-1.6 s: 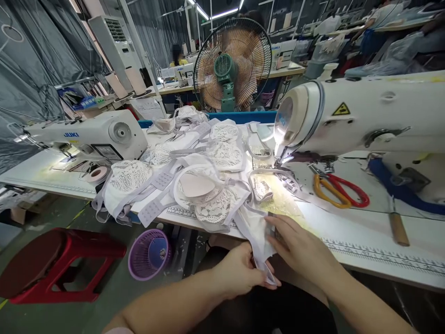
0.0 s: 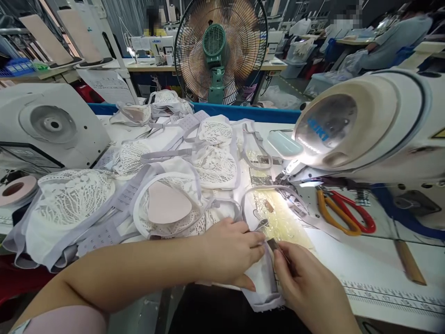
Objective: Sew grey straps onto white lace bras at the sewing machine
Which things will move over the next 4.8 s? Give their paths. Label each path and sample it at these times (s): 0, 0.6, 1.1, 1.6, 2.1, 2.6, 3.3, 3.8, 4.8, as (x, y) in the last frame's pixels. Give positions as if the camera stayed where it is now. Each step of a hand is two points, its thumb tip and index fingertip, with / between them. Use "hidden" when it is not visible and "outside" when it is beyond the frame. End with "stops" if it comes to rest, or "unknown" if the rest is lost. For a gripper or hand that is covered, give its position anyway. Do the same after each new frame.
white lace bra with grey trim and pink pad: (193, 215) (192, 216) (191, 217) (191, 218) (191, 218) (190, 219) (183, 219) (189, 217) (190, 218)
small flat metal blade: (275, 248) (271, 247) (271, 246) (273, 253) (269, 243) (267, 243) hidden hidden (266, 244)
left hand: (258, 292)/(263, 248) (258, 296)/(263, 247) (260, 295)/(264, 253) (264, 296)/(267, 256) (264, 295)/(264, 255) (264, 295)/(265, 255) (255, 280)/(249, 239) (254, 304)/(265, 253) (252, 305)/(265, 257)
right hand: (277, 251)/(274, 249) (269, 247)/(272, 259) (271, 246)/(271, 257) (278, 256)/(279, 272) (273, 246)/(271, 260) (273, 249)/(276, 267) unknown

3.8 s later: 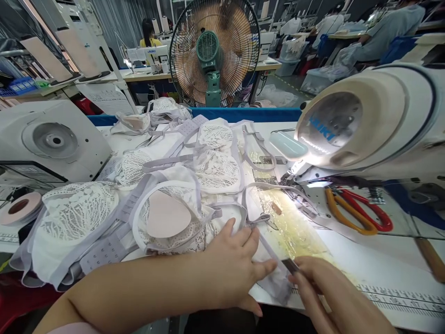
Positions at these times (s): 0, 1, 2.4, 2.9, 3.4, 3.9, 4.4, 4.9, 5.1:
small flat metal blade: hidden (277, 252) (267, 242) (268, 241) (276, 252) (283, 258) stops

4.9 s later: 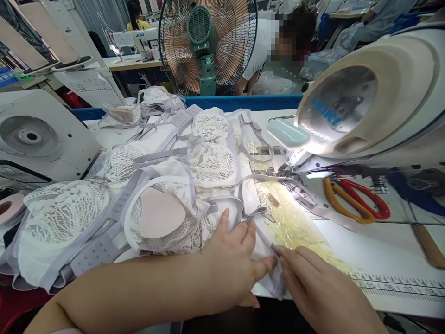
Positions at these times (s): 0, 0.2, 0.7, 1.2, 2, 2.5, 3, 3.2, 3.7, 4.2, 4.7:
small flat metal blade: (277, 252) (277, 253) (307, 265) (298, 266) (279, 252) (289, 267) (274, 247) (278, 253) (286, 263) (292, 271) (284, 260)
left hand: (265, 309)/(276, 259) (265, 308)/(276, 258) (281, 328)/(274, 256) outside/(288, 269) outside/(284, 264) (274, 328)/(285, 268) (269, 328)/(279, 270) (267, 326)/(279, 269) (269, 326)/(283, 267) (269, 326)/(285, 269) (269, 323)/(285, 269)
right hand: (287, 259)/(275, 255) (290, 262)/(277, 258) (309, 272)/(305, 278) (302, 277)/(302, 286) (287, 260)/(277, 254) (300, 280)/(286, 273) (283, 255)/(272, 250) (289, 261)/(274, 253) (295, 274)/(287, 278) (303, 282)/(291, 283) (296, 269)/(283, 266)

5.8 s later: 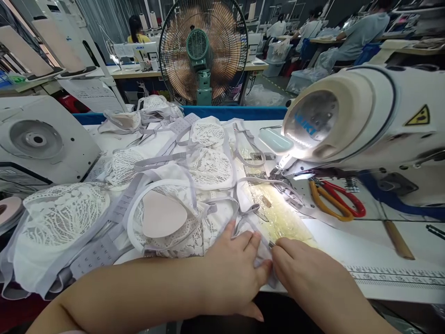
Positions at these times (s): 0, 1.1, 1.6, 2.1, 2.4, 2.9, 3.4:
small flat metal blade: (272, 246) (288, 223) (271, 232) (301, 210) (273, 213) (284, 208) (299, 236)
left hand: (271, 324)/(272, 260) (269, 316)/(271, 262) (267, 311)/(271, 261) (268, 319)/(272, 262) (278, 320)/(275, 260) (277, 296)/(263, 235) (269, 258)/(269, 235)
right hand: (288, 257)/(284, 273) (291, 229)/(294, 241) (285, 247)/(279, 259) (303, 212)/(312, 226) (274, 224)/(279, 230) (285, 217)/(291, 229) (297, 245)/(302, 255)

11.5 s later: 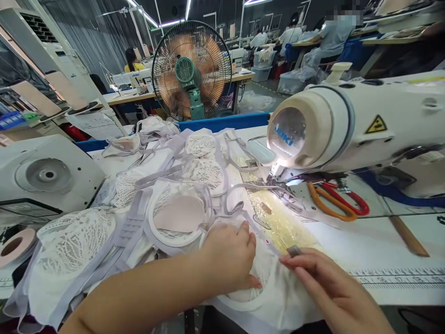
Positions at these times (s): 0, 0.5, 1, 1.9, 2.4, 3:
small flat metal blade: (296, 252) (294, 274) (277, 229) (242, 217) (242, 217) (255, 225)
left hand: (265, 289)/(252, 235) (254, 298)/(252, 230) (255, 300)/(248, 228) (257, 298)/(246, 229) stops
right hand: (294, 268)/(289, 265) (298, 294)/(288, 285) (288, 250)/(273, 234) (248, 220)/(252, 232) (252, 225)/(252, 234) (266, 230)/(267, 243)

